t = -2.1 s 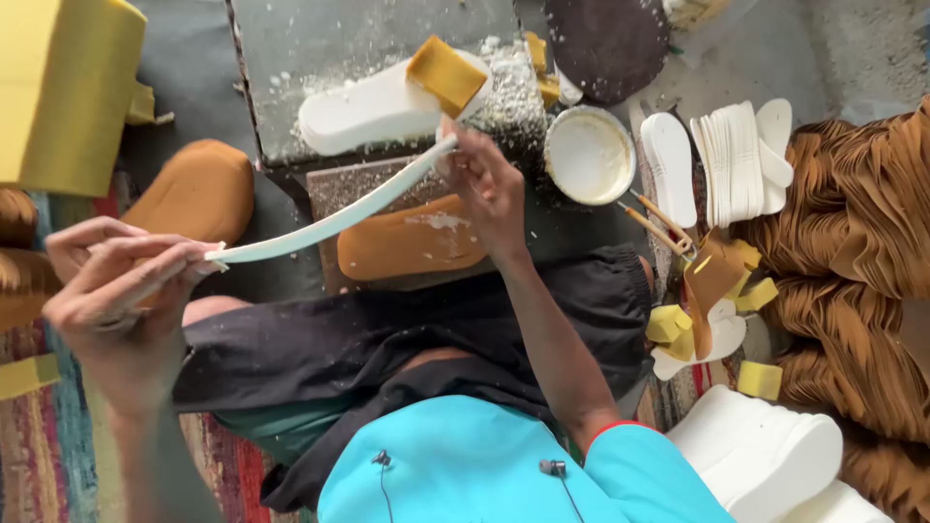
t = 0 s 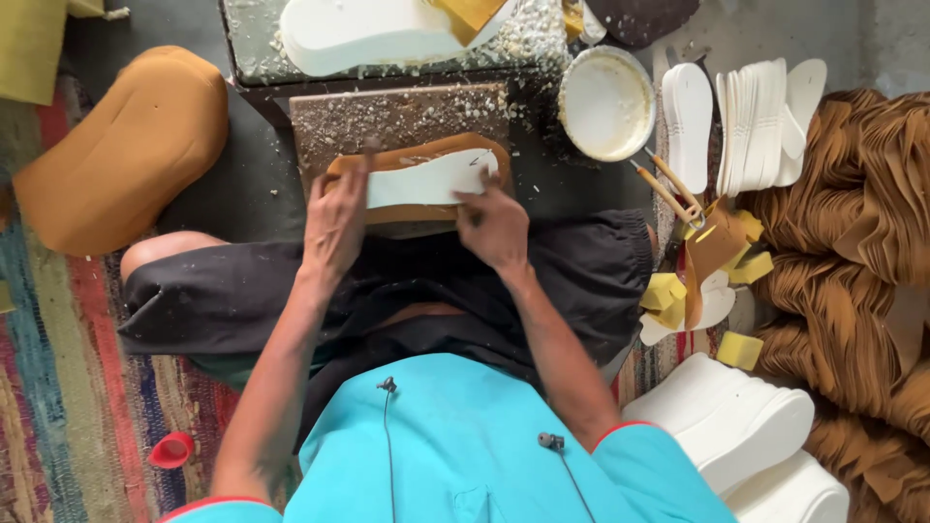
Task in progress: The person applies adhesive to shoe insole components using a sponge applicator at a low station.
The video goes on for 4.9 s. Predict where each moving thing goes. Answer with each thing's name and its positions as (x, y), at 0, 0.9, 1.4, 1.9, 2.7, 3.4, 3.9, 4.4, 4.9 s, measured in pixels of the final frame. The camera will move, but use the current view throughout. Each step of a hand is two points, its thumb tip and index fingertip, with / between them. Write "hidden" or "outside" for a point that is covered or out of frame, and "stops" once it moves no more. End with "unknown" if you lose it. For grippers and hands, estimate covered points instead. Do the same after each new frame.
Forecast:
yellow glue sponge: (468, 12) (468, 12) (468, 12) (468, 12) (468, 12) (468, 12) (468, 12) (468, 12) outside
white foam insole: (424, 182) (444, 201) (444, 201) hidden hidden hidden hidden hidden hidden
brown sole-shaped sheet: (124, 150) (157, 158) (343, 262) (444, 169) (422, 167) (436, 186) stops
brown sole-shaped sheet: hidden hidden (138, 149) (138, 149) (138, 149) (153, 146) (157, 156) (140, 189) (112, 181)
stack of brown sole-shaped sheets: (128, 157) (128, 157) (128, 157) (128, 157) (128, 157) (155, 155) (159, 165) (144, 196) (115, 185)
left hand: (359, 202)/(374, 151) (157, 112)/(139, 102) (357, 257)/(377, 241) (359, 183)/(353, 158) (338, 174)/(330, 168) (66, 197)/(12, 198) (121, 200)/(97, 225) (111, 238)/(83, 260) (363, 76)/(365, 31)
right hand: (472, 212)/(448, 184) (603, 215)/(595, 212) (446, 285)/(480, 225) (528, 151)/(530, 139) (491, 150)/(504, 141) (572, 199)/(572, 201) (568, 206)/(568, 206) (577, 210)/(580, 211) (511, 36)/outside

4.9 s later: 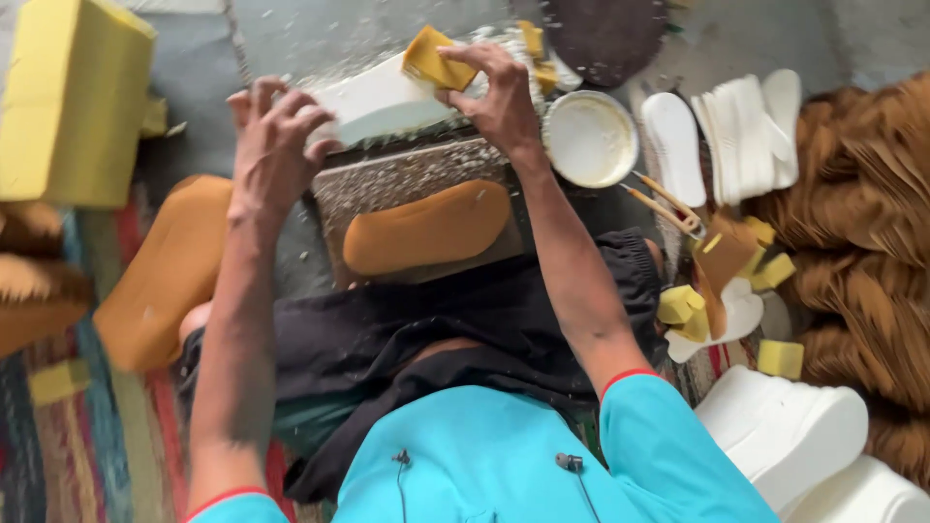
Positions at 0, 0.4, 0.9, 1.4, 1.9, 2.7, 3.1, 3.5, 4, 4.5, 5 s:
yellow glue sponge: (439, 61) (596, 128) (517, 79) (437, 46) (445, 51) (408, 93) (530, 40) (421, 73) stops
white foam insole: (378, 96) (378, 96) (378, 96) (378, 96) (378, 96) (414, 79) (385, 63) (326, 206) (360, 278) (407, 231) (402, 225)
left hand: (339, 147)/(335, 113) (318, 134)/(302, 117) (308, 150)/(305, 126) (285, 144)/(304, 132) (378, 49)/(367, 44) (324, 136)/(324, 121) (271, 90)/(270, 77) (212, 232)/(200, 222) (273, 283)/(273, 277) (331, 259)/(309, 250) (346, 250)/(319, 243)
right hand: (453, 96)/(461, 47) (596, 157)/(605, 133) (513, 127)/(514, 83) (443, 90)/(430, 53) (460, 97)/(457, 63) (422, 142)/(410, 102) (514, 78)/(546, 51) (449, 184)/(450, 140) (450, 244)/(454, 219) (478, 203)/(494, 187) (474, 222)/(460, 215)

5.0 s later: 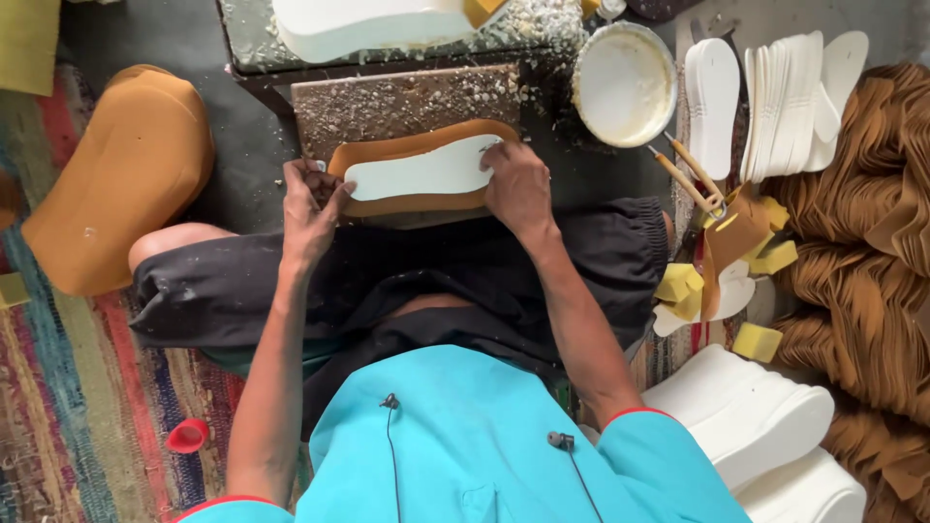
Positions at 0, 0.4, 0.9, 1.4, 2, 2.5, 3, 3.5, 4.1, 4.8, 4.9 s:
brown sole-shaped sheet: (119, 177) (119, 177) (121, 180) (345, 237) (434, 156) (427, 175) (419, 169) (429, 180) stops
left hand: (350, 182)/(319, 169) (354, 182)/(324, 166) (168, 136)/(151, 117) (342, 244)/(343, 228) (347, 175)/(342, 161) (343, 193)/(331, 184) (332, 188)/(322, 176) (282, 194)/(321, 182) (322, 208)/(416, 222) (288, 215)/(397, 211) (291, 216)/(396, 204)
right hand: (499, 170)/(485, 160) (489, 211)/(440, 174) (608, 192)/(595, 189) (425, 253)/(455, 198) (519, 132)/(524, 125) (489, 151)/(511, 142) (472, 147)/(480, 144) (517, 154)/(513, 149) (428, 236)/(424, 217) (489, 200)/(479, 192) (459, 222)/(451, 201)

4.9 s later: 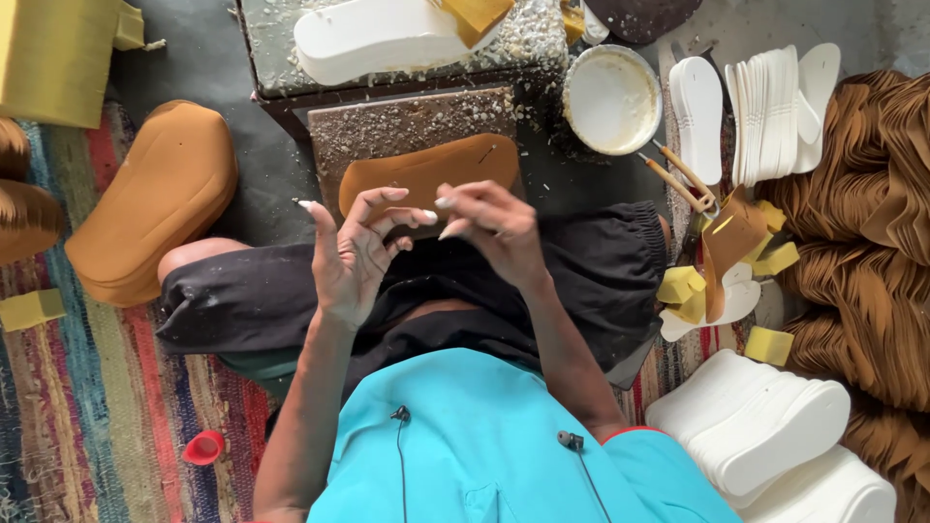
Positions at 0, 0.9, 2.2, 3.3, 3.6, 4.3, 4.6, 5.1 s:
left hand: (305, 207)/(402, 198) (328, 215)/(398, 193) (359, 182)/(397, 152) (301, 166)/(342, 176) outside (365, 128)/(373, 82) (346, 127)/(408, 101) (334, 134)/(383, 90)
right hand: (460, 212)/(452, 193) (502, 206)/(487, 201) (502, 243)/(430, 217) (446, 267)/(452, 241) (454, 222)/(469, 218) (416, 347)/(415, 196) (358, 364)/(375, 212) (365, 353)/(380, 204)

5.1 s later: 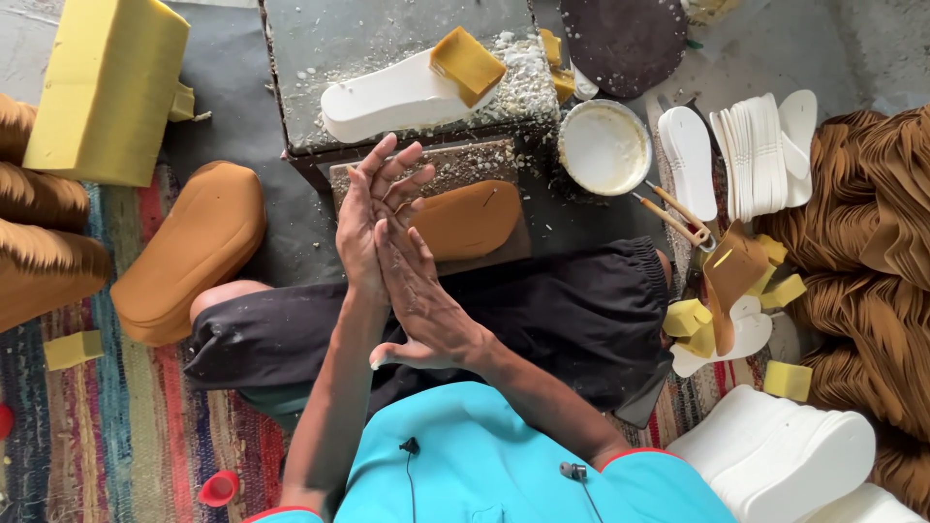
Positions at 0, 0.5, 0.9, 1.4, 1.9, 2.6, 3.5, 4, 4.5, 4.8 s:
left hand: (346, 172)/(388, 139) (360, 202)/(368, 154) (395, 275)/(402, 190) (329, 203)/(355, 172) (384, 226)/(401, 207) (374, 238)/(378, 220) (308, 216)/(300, 194) (374, 233)/(395, 194) (438, 263)/(416, 245) (421, 258)/(421, 233)
right hand: (367, 363)/(383, 231) (380, 333)/(392, 202) (389, 295)/(407, 177) (379, 324)/(379, 219) (408, 252)/(410, 206) (429, 239)/(411, 231) (429, 249)/(425, 273) (399, 283)/(388, 248) (451, 260)/(415, 243) (449, 251)/(422, 237)

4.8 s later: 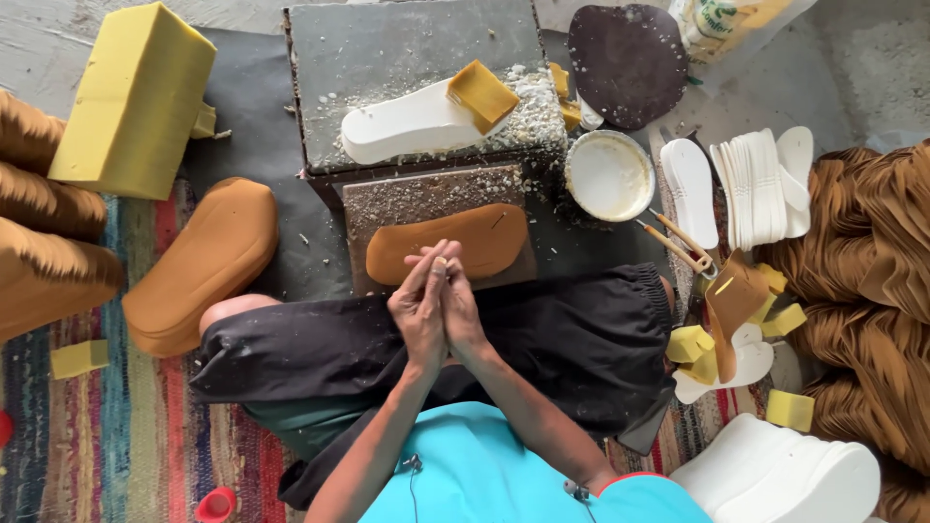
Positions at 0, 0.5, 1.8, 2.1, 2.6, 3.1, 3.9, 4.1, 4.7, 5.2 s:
left hand: (421, 274)/(423, 250) (401, 278)/(398, 269) (374, 274)/(390, 291) (391, 305)/(396, 308) (364, 218)/(364, 186) (359, 275)/(356, 228) (364, 287)/(367, 258) (301, 267)/(289, 231) (277, 310)/(275, 303) (326, 313)/(303, 305)
right hand: (448, 269)/(424, 255) (414, 280)/(399, 284) (409, 335)/(401, 301) (416, 338)/(408, 305) (404, 310)/(402, 257) (378, 322)/(359, 250) (331, 248)/(318, 194) (340, 316)/(318, 267) (533, 294)/(535, 291) (553, 296)/(567, 295)

